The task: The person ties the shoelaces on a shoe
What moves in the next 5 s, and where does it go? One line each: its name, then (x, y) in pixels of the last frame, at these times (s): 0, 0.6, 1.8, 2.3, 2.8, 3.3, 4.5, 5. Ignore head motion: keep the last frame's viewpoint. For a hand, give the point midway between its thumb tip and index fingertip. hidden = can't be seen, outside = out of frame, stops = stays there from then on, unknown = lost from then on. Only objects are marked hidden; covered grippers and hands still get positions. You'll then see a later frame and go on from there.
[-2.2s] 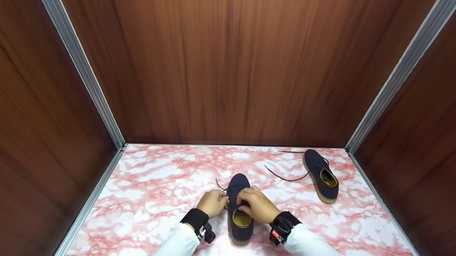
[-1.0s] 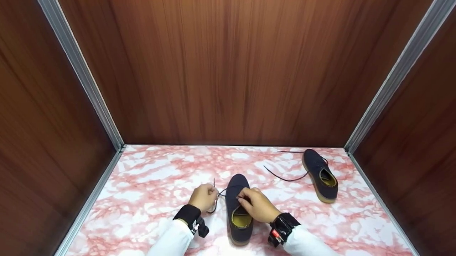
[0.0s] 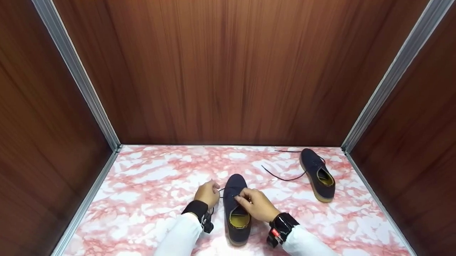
dark shoelace: (229, 194) (229, 194) (232, 194) (234, 195) (237, 196) (243, 196) stops
left hand: (221, 188) (225, 188) (223, 187) (222, 190) (233, 194) (244, 199) (241, 190) (241, 194)
right hand: (242, 198) (244, 194) (245, 191) (248, 187) (250, 185) stops

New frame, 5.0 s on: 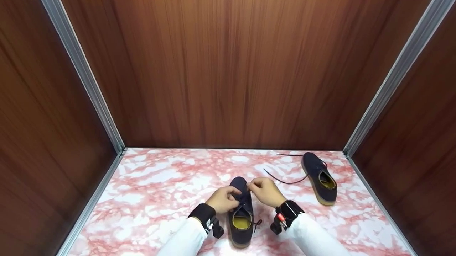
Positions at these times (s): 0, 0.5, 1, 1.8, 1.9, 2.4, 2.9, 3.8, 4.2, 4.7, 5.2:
right hand: (252, 186) (252, 184) (250, 180) (256, 173) (258, 172) (263, 171) (255, 196) (250, 216) (252, 209) (252, 200) (253, 203)

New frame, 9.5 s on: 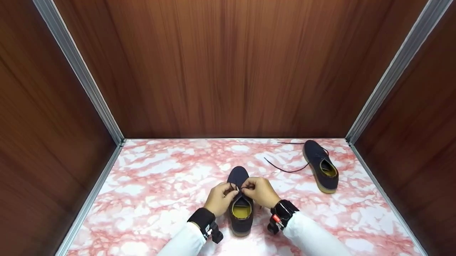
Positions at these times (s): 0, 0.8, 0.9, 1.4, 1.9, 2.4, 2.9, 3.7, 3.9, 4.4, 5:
left hand: (242, 189) (241, 198) (241, 198) (229, 186) (235, 184) (240, 187) (242, 189) (239, 186) stops
right hand: (247, 188) (247, 188) (247, 188) (247, 189) (247, 188) (246, 188) (246, 189) (247, 189) (247, 189) (250, 190) (246, 198)

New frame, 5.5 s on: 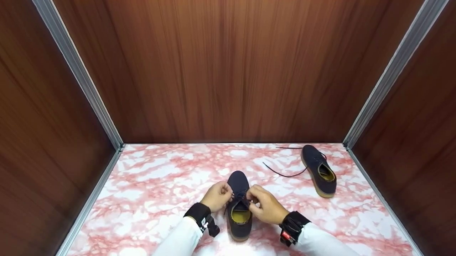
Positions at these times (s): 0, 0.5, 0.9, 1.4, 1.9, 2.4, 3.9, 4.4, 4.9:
left hand: (235, 190) (236, 189) (237, 189) (233, 189) (230, 189) (227, 190) (220, 192) stops
right hand: (254, 200) (255, 199) (252, 198) (256, 194) (258, 189) (260, 187) (265, 188) stops

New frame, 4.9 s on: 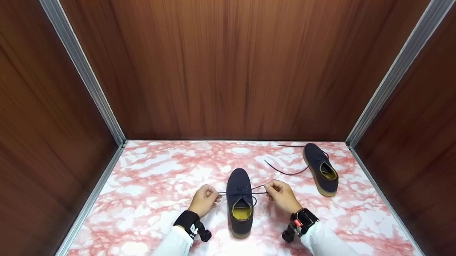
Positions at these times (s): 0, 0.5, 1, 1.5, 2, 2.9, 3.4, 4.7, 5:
left hand: (221, 191) (224, 192) (219, 192) (216, 196) (216, 198) (217, 201) (218, 201) (232, 195) (236, 200)
right hand: (269, 186) (269, 185) (272, 187) (274, 191) (274, 192) (273, 193) (273, 194) (257, 197) (255, 201)

